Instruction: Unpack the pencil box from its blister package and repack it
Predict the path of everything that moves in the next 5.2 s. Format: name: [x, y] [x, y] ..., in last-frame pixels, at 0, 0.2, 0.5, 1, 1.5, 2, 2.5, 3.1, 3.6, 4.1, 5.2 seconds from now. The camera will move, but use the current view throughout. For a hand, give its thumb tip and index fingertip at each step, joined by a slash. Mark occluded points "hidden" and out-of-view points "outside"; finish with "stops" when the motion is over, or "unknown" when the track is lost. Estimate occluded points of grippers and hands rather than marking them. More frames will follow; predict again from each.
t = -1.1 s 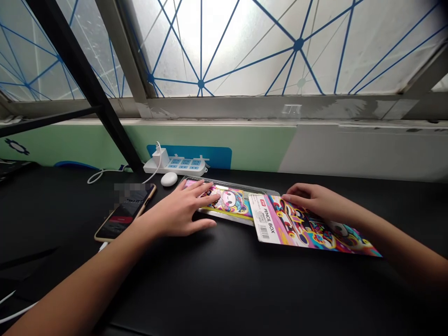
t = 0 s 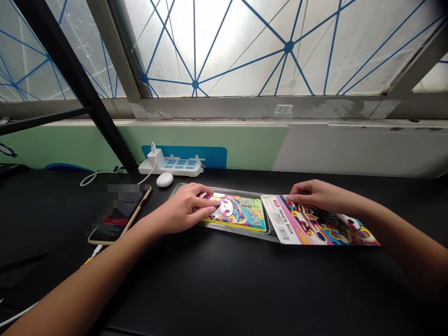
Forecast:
colorful printed backing card: [315, 224] [319, 223] [314, 221] [306, 230] [311, 229] [291, 228] [257, 222] [248, 219] [250, 218] [248, 221] [237, 207]
green cartoon pencil box: [228, 210] [229, 210] [229, 208] [231, 216] [227, 214] [222, 215] [195, 212] hidden hidden hidden [237, 198]
clear plastic blister tray: [228, 211] [229, 212] [227, 210] [228, 217] [222, 216] [214, 217] [190, 213] hidden hidden hidden [237, 199]
left hand: [213, 209]/[222, 204] [213, 211]/[222, 204] [215, 217]/[222, 204] [219, 211]/[225, 206] [179, 169]/[191, 168] [175, 169]/[186, 168] [175, 170]/[187, 170] [175, 171]/[190, 174] [189, 183]/[191, 173] [196, 194]/[193, 178] [175, 174]/[189, 189]
right hand: [284, 201]/[294, 207] [288, 201]/[299, 206] [283, 197]/[295, 203] [270, 204]/[279, 210] [275, 203]/[277, 204] [253, 200]/[251, 182] [221, 199]/[223, 182] [247, 190]/[248, 174] [280, 189]/[274, 190] [274, 204]/[273, 203] [287, 211]/[304, 211]

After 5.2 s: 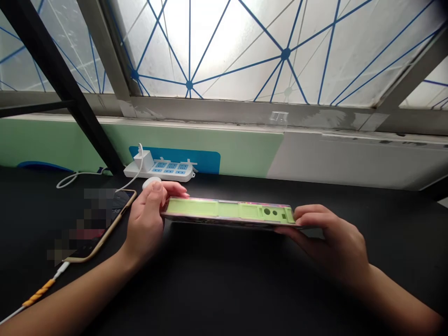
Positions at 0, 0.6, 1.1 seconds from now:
colorful printed backing card: [227, 221] [234, 244] [238, 241]
green cartoon pencil box: [227, 211] [232, 222] [234, 220]
clear plastic blister tray: [227, 212] [232, 225] [235, 223]
left hand: [159, 182]/[174, 199] [198, 238]/[206, 206] [198, 234]/[211, 203]
right hand: [281, 226]/[298, 227] [287, 251]/[258, 225] [269, 217]/[268, 199]

